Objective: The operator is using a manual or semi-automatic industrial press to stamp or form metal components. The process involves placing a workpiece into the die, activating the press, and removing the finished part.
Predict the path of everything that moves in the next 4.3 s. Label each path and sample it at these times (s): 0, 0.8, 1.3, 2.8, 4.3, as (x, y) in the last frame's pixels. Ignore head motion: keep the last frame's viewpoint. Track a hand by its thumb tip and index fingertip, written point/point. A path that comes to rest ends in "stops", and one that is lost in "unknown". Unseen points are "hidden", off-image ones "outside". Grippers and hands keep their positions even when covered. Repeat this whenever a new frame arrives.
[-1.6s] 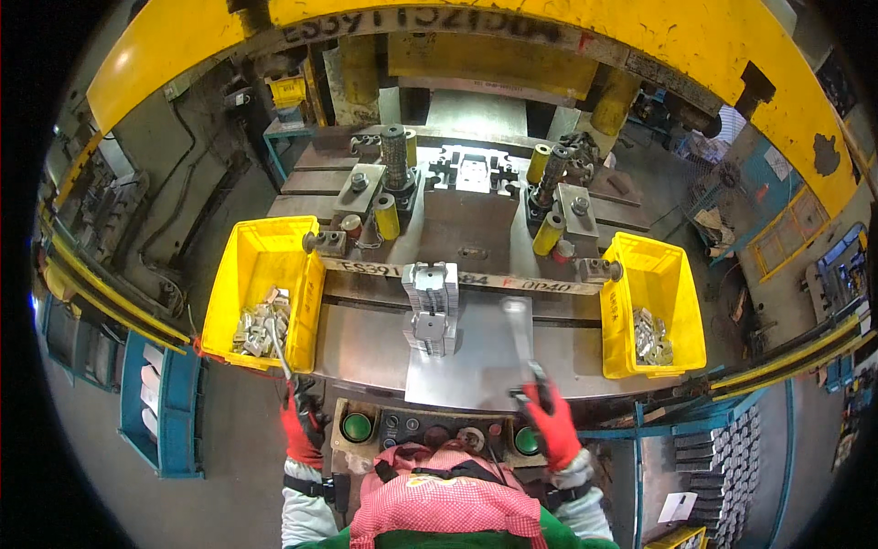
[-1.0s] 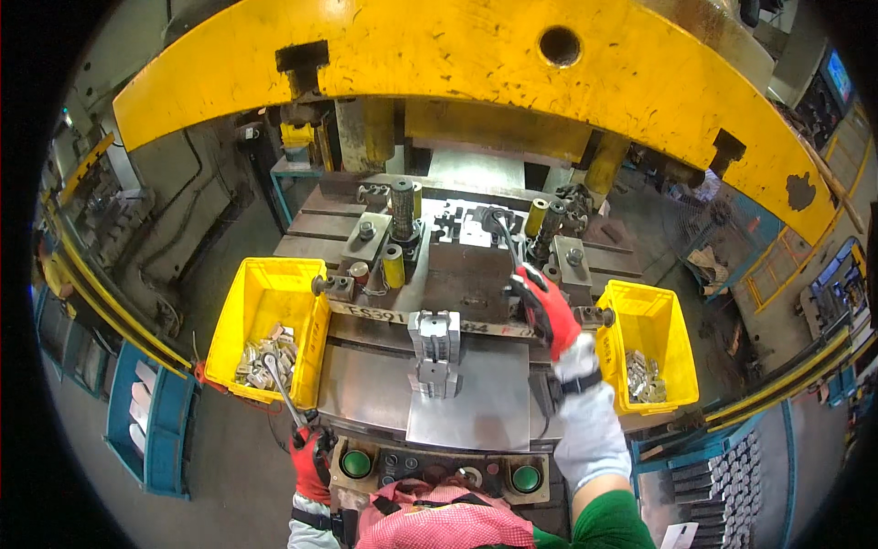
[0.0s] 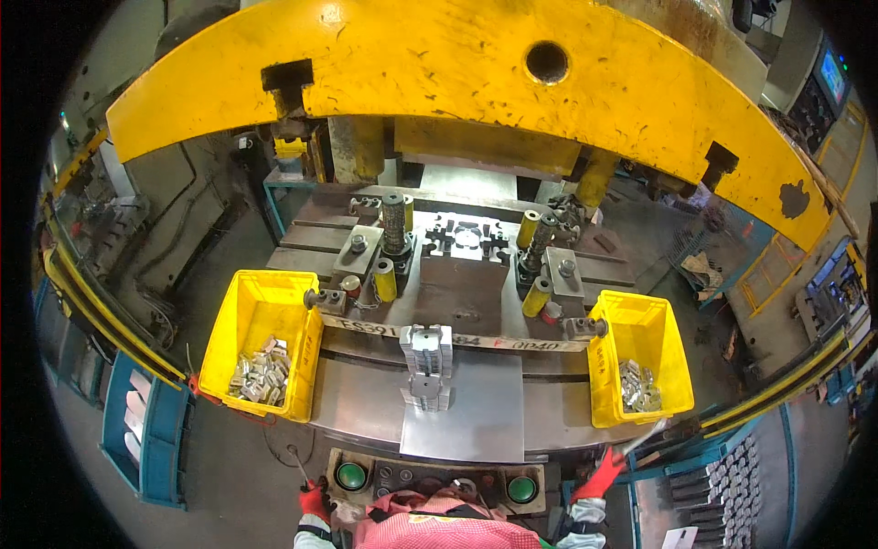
metal magnetic pick-up wand: (300, 468) (313, 461) (309, 458) (269, 375) (268, 454)
metal magnetic pick-up wand: (641, 439) (555, 475) (551, 474) (636, 402) (646, 408)
left hand: (323, 480)/(317, 482) (348, 476)/(322, 473) (342, 472)/(318, 469) (275, 407)/(291, 407) (306, 471)/(292, 472)
right hand: (611, 449)/(617, 450) (523, 490)/(561, 486) (521, 489)/(558, 487) (623, 425)/(617, 421) (601, 429)/(624, 427)

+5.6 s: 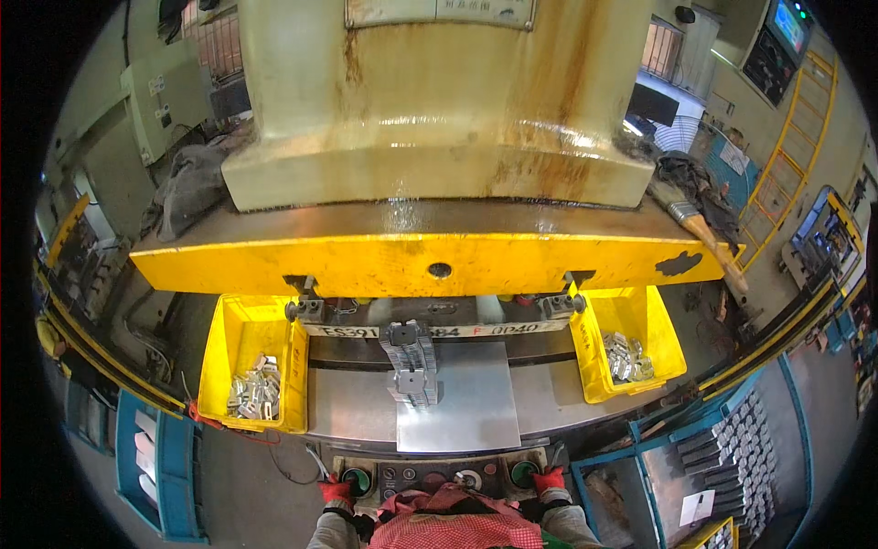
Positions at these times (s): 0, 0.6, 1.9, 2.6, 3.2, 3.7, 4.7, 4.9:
metal magnetic pick-up wand: (318, 464) (241, 450) (295, 401) (269, 458) (269, 469) (280, 472) (319, 477) (328, 470)
metal magnetic pick-up wand: (556, 456) (655, 408) (434, 403) (447, 238) (452, 236) (446, 230) (627, 389) (593, 469)
flat metal blank: (413, 384) (413, 384) (416, 383) (429, 230) (425, 235) (432, 232) stops
left hand: (351, 480)/(323, 477) (275, 464)/(269, 459) (315, 442)/(323, 432) (304, 482)/(300, 476) (302, 490)/(299, 488) (308, 489)/(303, 487) (338, 492)/(327, 493) (356, 480)/(335, 483)
right hand: (531, 475)/(565, 466) (629, 422)/(641, 421) (457, 438)/(455, 419) (461, 252)/(460, 263) (475, 250)/(473, 256) (456, 258)/(462, 247) (590, 414)/(609, 410) (575, 470)/(596, 468)

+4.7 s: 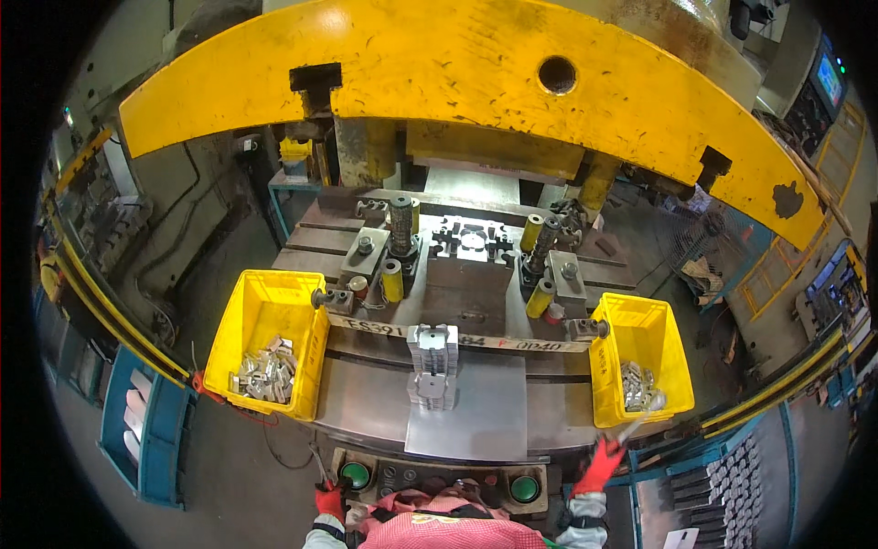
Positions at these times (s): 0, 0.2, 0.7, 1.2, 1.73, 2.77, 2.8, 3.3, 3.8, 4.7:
metal magnetic pick-up wand: (320, 464) (330, 459) (322, 454) (321, 451) hidden (429, 262) (438, 260) (369, 291) (286, 394) (276, 442)
metal magnetic pick-up wand: (638, 420) (591, 495) (559, 478) (558, 479) hidden (558, 275) (561, 282) (652, 398) (488, 403) (488, 258)
flat metal blank: (431, 387) (431, 387) (431, 387) (431, 387) (431, 387) (431, 387) (431, 387) (431, 387) (431, 387) (470, 244)
left hand: (337, 482)/(325, 480) (357, 472)/(334, 472) (355, 476)/(322, 468) (352, 474)/(319, 466) (323, 477)/(327, 476) (439, 286)/(442, 279) (439, 287)/(444, 282) (379, 340)/(381, 330) (304, 435)/(315, 428) (305, 471)/(300, 466)
right hand: (600, 439)/(618, 438) (573, 493)/(593, 495) (529, 492)/(559, 490) (529, 493)/(560, 491) (564, 486)/(565, 489) (547, 315)/(556, 300) (551, 321)/(558, 306) (636, 423)/(637, 417) (502, 453)/(505, 428) (503, 279)/(498, 283)

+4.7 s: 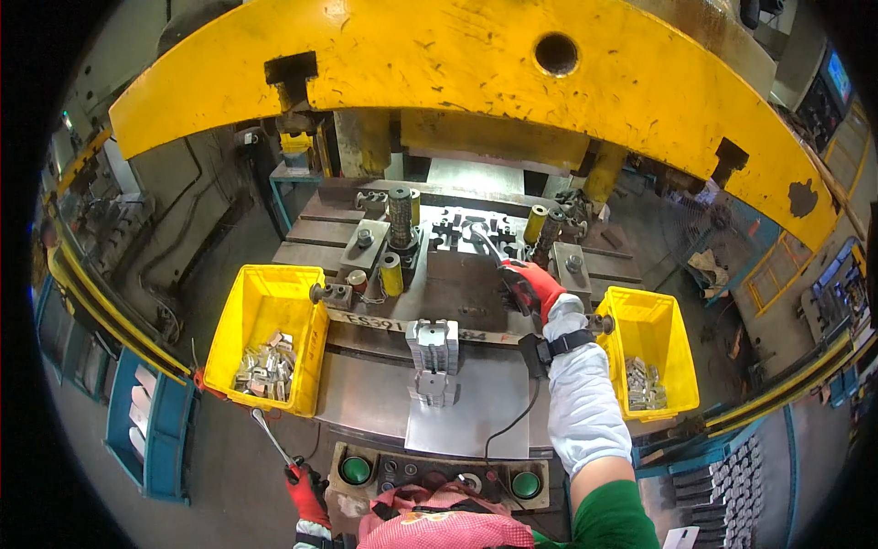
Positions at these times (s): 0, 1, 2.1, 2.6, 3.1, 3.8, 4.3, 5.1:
metal magnetic pick-up wand: (273, 438) (319, 453) hidden (385, 302) (380, 265) (294, 385) (293, 412) (315, 465)
metal magnetic pick-up wand: (490, 247) (557, 471) hidden (559, 293) (569, 270) (452, 407) (506, 250) (634, 455)
flat metal blank: (432, 384) (432, 384) (432, 384) (432, 384) (432, 384) (437, 384) (480, 226) (475, 233)
left hand: (302, 467)/(297, 462) (349, 469)/(326, 466) (336, 466)/(336, 466) (382, 331)/(389, 321) (381, 311)/(384, 298) (314, 430)/(321, 417) (324, 451)/(321, 438) (336, 474)/(329, 478)
right hand: (506, 269)/(501, 273) (524, 488)/(561, 482) (560, 485)/(571, 487) (561, 341)/(567, 320) (554, 323)/(568, 302) (469, 447)/(470, 425) (517, 283)/(513, 273) (601, 466)/(627, 465)

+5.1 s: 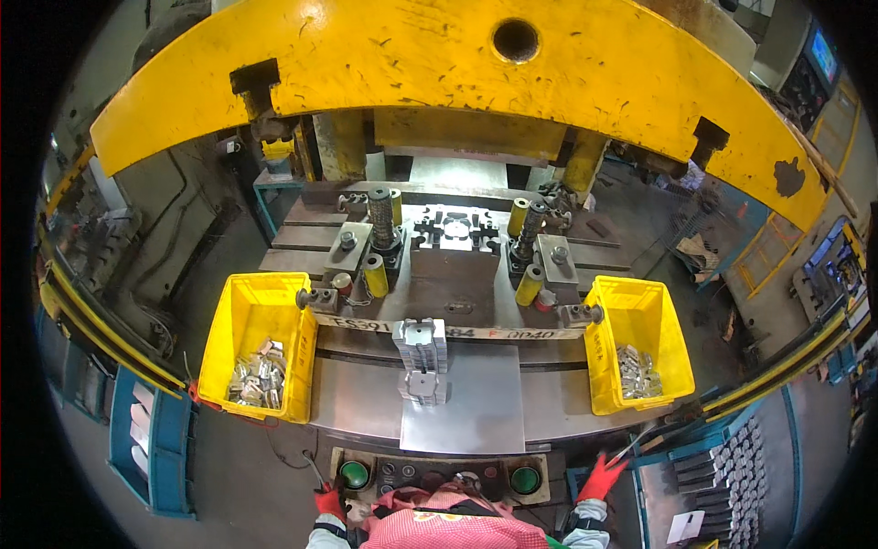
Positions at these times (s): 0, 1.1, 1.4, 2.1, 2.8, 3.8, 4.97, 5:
metal magnetic pick-up wand: (314, 471) (322, 456) (314, 459) (417, 247) (264, 393) (279, 412) (275, 455) (284, 455)
metal magnetic pick-up wand: (631, 443) (562, 468) (553, 463) (503, 247) (637, 390) (480, 236) (561, 297) (590, 322)
flat metal blank: (424, 384) (424, 384) (424, 384) (424, 384) (424, 384) (459, 226) stops
left hand: (335, 479)/(329, 483) (357, 471)/(330, 471) (342, 471)/(326, 471) (406, 285)/(417, 281) (279, 428)/(292, 422) (319, 452)/(317, 441) (304, 476)/(296, 473) (312, 477)/(303, 474)
right hand: (599, 456)/(625, 453) (534, 481)/(568, 477) (527, 477)/(559, 472) (499, 277)/(505, 259) (616, 422)/(619, 416) (499, 255)/(492, 258) (539, 342)/(552, 324) (562, 368)/(580, 348)

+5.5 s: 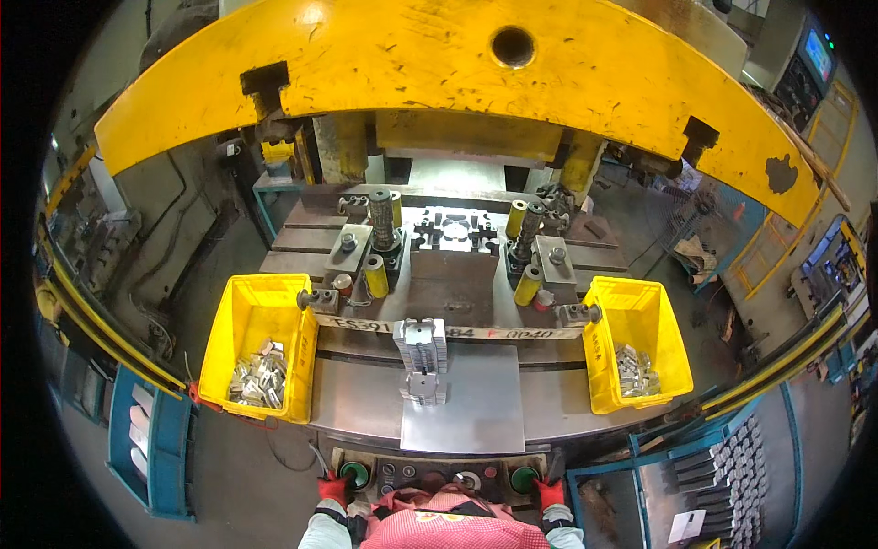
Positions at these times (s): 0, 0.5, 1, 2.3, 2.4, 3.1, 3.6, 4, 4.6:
metal magnetic pick-up wand: (321, 460) (312, 462) (312, 457) (438, 236) (397, 243) (274, 385) (289, 409) (285, 425) (256, 434)
metal magnetic pick-up wand: (556, 464) (553, 461) (553, 462) (472, 236) (492, 245) (454, 402) (495, 254) (466, 238) (464, 245)
flat metal blank: (424, 386) (424, 386) (424, 386) (424, 386) (424, 386) (424, 386) (473, 225) (445, 227) (450, 227)
left hand: (353, 474)/(326, 475) (346, 479)/(313, 476) (349, 476)/(316, 473) (434, 250)/(446, 258) (402, 274)/(408, 266) (296, 430)/(302, 419) (323, 449)/(319, 436) (315, 461)/(312, 451) (287, 461)/(285, 457)
right hand: (532, 479)/(557, 477) (525, 482)/(556, 474) (527, 479)/(556, 476) (470, 260)/(469, 255) (489, 281)/(499, 262) (477, 446)/(475, 421) (504, 296)/(501, 281) (472, 263)/(474, 263) (464, 268)/(471, 262)

